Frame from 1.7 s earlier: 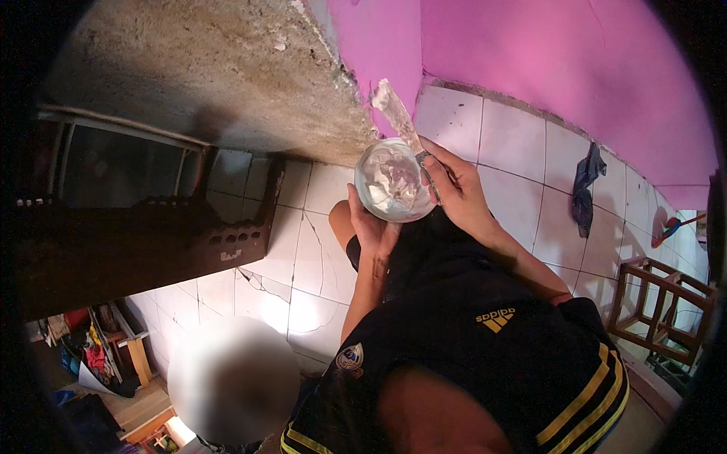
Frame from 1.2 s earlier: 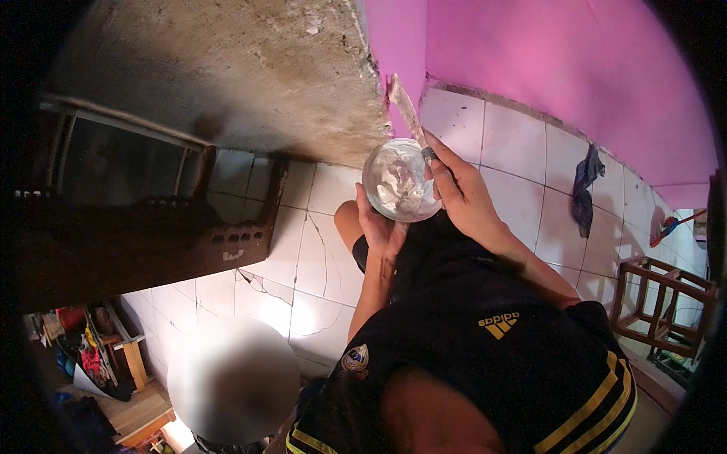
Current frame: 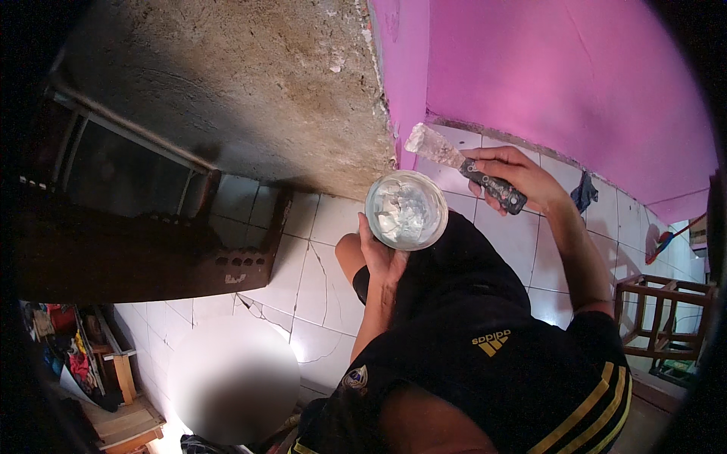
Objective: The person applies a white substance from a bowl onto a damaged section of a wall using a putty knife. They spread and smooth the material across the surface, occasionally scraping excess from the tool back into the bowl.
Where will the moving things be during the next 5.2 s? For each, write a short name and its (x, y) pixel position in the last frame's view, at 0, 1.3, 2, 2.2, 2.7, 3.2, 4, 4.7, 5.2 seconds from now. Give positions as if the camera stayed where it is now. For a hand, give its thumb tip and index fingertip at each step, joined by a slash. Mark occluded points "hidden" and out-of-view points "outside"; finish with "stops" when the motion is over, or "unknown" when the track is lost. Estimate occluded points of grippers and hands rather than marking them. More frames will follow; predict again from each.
putty knife with black handle: (463, 166) (462, 136) (436, 178) (428, 180) (401, 185) (416, 189) (454, 156) (447, 158) (447, 153)
right hand: (478, 164)/(462, 160) (481, 125)/(462, 133) (445, 196)/(434, 168) (435, 197)/(426, 168) (398, 211)/(405, 172) (418, 205)/(412, 174) (471, 172)/(450, 147) (468, 178)/(446, 154) (464, 170)/(447, 151)

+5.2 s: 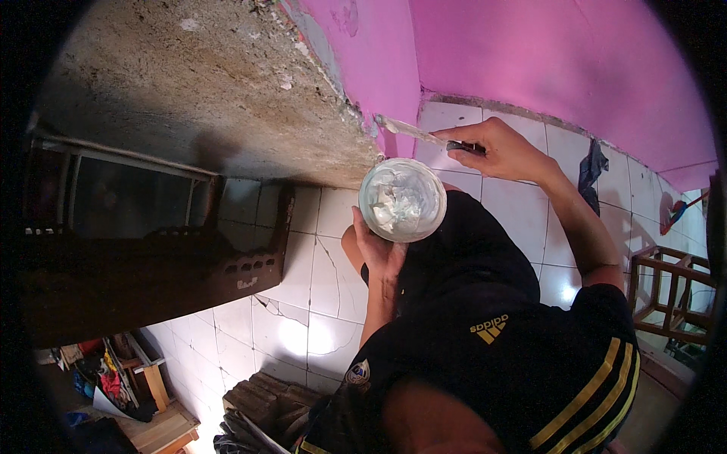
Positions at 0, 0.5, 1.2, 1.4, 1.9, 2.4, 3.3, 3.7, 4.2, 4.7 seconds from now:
putty knife with black handle: (437, 141) (431, 151) (438, 144) (435, 141) (441, 134) (437, 137) (450, 129) (449, 130) (456, 120) (450, 125)
right hand: (457, 157)/(437, 138) (453, 175)/(434, 151) (465, 161)/(440, 142) (465, 158)/(440, 141) (472, 149)/(446, 133) (469, 150)/(441, 134) (460, 131)/(440, 127) (457, 132)/(437, 128) (466, 120)/(446, 120) (461, 127)/(442, 124)

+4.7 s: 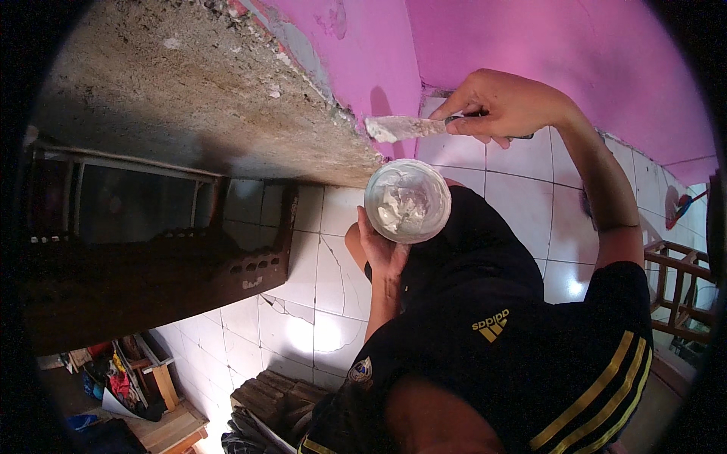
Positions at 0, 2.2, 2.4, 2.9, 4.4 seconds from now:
round bowl of white putty: (408, 201) (424, 189) (428, 185) (436, 175) (442, 163)
putty knife with black handle: (445, 126) (482, 176) (491, 171) (524, 175) (545, 179)
left hand: (357, 209)/(382, 188) (373, 205)/(399, 181) (377, 197)/(403, 174) (387, 186)/(414, 161) (389, 174)/(419, 148)
right hand: (457, 128)/(438, 125) (507, 190)/(490, 174) (513, 187)/(498, 172) (554, 185)/(535, 175) (558, 193)/(548, 182)

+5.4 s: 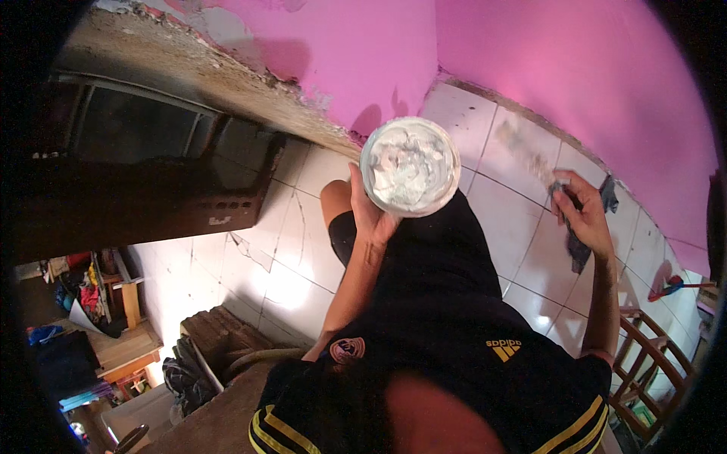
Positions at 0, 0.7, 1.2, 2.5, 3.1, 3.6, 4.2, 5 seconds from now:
round bowl of white putty: (410, 167) (347, 191) stops
putty knife with black handle: (545, 178) (378, 123) (376, 125) (401, 145) (440, 95) (416, 78) (394, 66) (352, 60)
left hand: (345, 168)/(382, 147) (295, 207)/(321, 180) (296, 205)/(322, 178) stops
right hand: (551, 196)/(546, 180) (402, 145)/(385, 121) (395, 141)/(383, 120) (420, 169)/(404, 137) (454, 99)/(444, 86) (428, 73)/(419, 63) (397, 59)/(401, 60) (349, 13)/(368, 47)

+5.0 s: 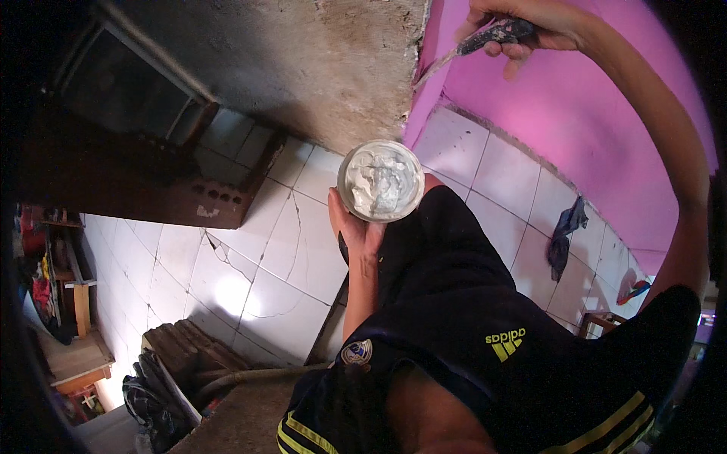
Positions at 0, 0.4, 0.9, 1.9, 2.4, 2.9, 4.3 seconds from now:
round bowl of white putty: (381, 182) (373, 184) (379, 183) (380, 183) (379, 184) (379, 186) (320, 206)
putty knife with black handle: (459, 50) (464, 32) (461, 87) (460, 96) (453, 98) (436, 105) (443, 207)
left hand: (328, 191)/(353, 166) (325, 191)/(351, 168) (324, 190)/(353, 168) (325, 187)/(357, 167) (323, 189)/(356, 168) (323, 189)/(356, 169) (286, 218)/(307, 196)
right hand: (476, 16)/(473, 45) outside/(487, 30) (482, 95)/(463, 84) (491, 121)/(467, 96) (479, 131)/(463, 93) (465, 148)/(445, 104) (455, 214)/(440, 209)

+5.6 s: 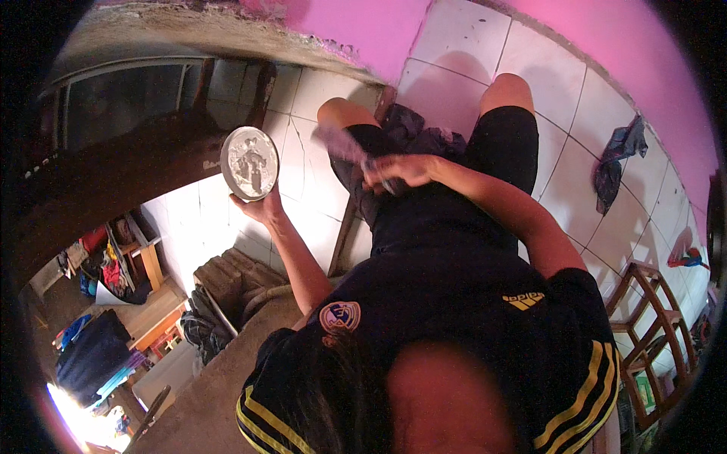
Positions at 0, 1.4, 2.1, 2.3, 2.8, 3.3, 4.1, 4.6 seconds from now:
round bowl of white putty: (250, 163) (285, 155) (268, 177) (249, 201) (332, 138) (427, 80) (423, 72) (433, 77)
putty knife with black handle: (363, 162) (526, 100) (338, 162) (358, 126) (449, 54) (491, 46) (504, 54) (489, 50)
left hand: (229, 197)/(239, 169) (248, 182)/(263, 156) (240, 211)/(254, 182) (233, 232)/(243, 202) (295, 152)/(314, 129) (384, 94)/(402, 71) (361, 65)/(412, 52) (364, 62)/(421, 53)
right hand: (371, 164)/(365, 175) (516, 102)/(523, 88) (343, 176)/(351, 181) (356, 141)/(358, 153) (466, 68)/(467, 61) (509, 56)/(493, 38) (527, 59)/(509, 46) (510, 57)/(494, 43)

